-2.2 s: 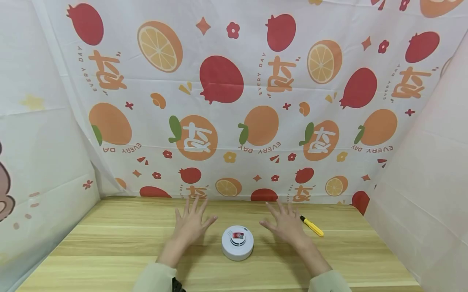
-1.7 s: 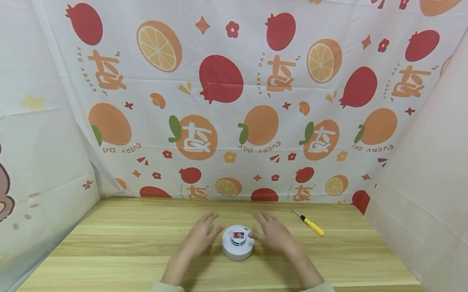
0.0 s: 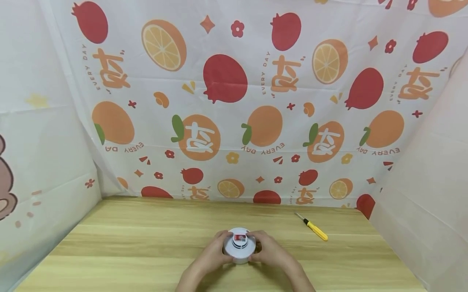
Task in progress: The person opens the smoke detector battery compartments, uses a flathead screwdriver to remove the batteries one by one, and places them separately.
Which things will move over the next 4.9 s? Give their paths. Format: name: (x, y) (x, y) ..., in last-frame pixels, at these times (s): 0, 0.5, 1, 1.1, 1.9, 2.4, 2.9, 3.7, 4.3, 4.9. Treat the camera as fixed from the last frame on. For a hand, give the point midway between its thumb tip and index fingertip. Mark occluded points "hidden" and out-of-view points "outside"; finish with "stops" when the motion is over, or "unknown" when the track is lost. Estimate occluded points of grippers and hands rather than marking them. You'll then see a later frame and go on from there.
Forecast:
round white smoke detector: (240, 246) (240, 245) (239, 244) (239, 243) (239, 240) (239, 236) (239, 232) (241, 234) (241, 237) (242, 240)
left hand: (222, 249) (223, 249) (222, 247) (222, 246) (223, 239) (220, 238) (221, 234) (219, 231) (217, 232) (218, 237)
right hand: (234, 249) (234, 248) (236, 247) (238, 246) (238, 242) (239, 238) (239, 233) (241, 230) (240, 237) (241, 243)

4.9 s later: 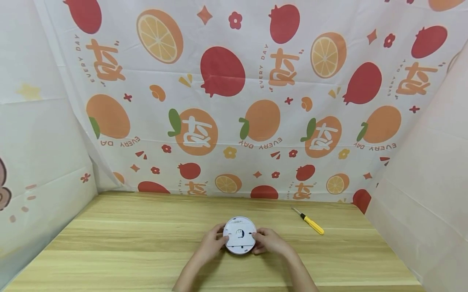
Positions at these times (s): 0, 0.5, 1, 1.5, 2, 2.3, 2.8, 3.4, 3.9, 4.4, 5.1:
left hand: (215, 232) (216, 233) (216, 230) (220, 231) (221, 235) (221, 235) (222, 237) (222, 237) (221, 238) (222, 239) (221, 236)

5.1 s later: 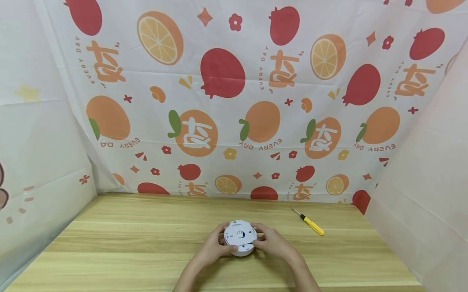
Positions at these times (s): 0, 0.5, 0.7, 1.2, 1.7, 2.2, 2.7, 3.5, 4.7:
white battery cover plate: (241, 234) (240, 234) (240, 234) (239, 234) (239, 233) (239, 234) (240, 233) (251, 230) (273, 223)
right hand: (238, 235) (238, 236) (238, 236) (236, 234) (233, 234) (231, 237) (232, 237) (245, 234) (267, 227)

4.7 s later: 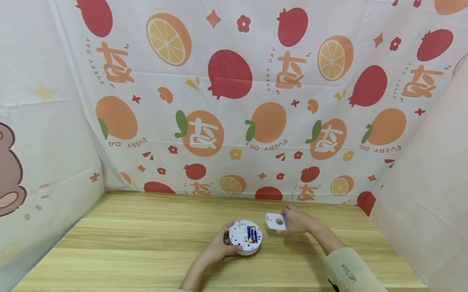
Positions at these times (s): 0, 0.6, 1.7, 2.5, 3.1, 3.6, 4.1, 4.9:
right hand: (271, 225) (273, 226) (273, 230) (276, 221) (304, 224) (306, 229) stops

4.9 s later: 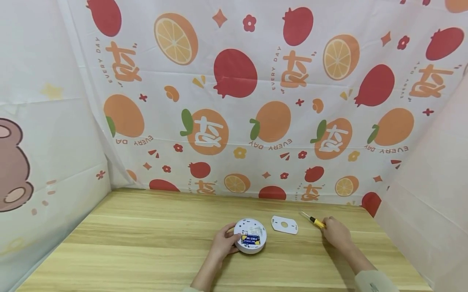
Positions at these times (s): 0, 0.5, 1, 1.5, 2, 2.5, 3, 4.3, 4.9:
yellow-handled flathead screwdriver: (318, 223) (314, 224) (306, 223) (299, 224) (294, 227) (289, 229) (286, 230) (277, 230) (270, 233)
right hand: (312, 229) (307, 228) (298, 228) (292, 229) (287, 231) (282, 233) (281, 232) (272, 227) (266, 226)

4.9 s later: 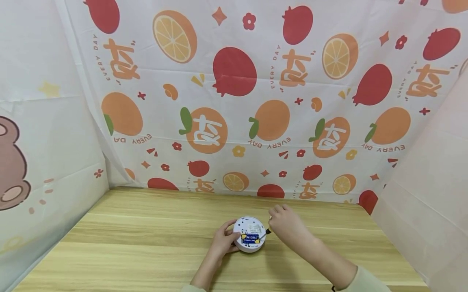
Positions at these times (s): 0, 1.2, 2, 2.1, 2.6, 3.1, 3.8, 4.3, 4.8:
yellow-handled flathead screwdriver: (269, 231) (281, 227) (285, 233) (284, 231) (285, 232) (288, 231) (288, 227) stops
right hand: (265, 224) (275, 226) (278, 234) (278, 234) (280, 234) (281, 233) (282, 228) stops

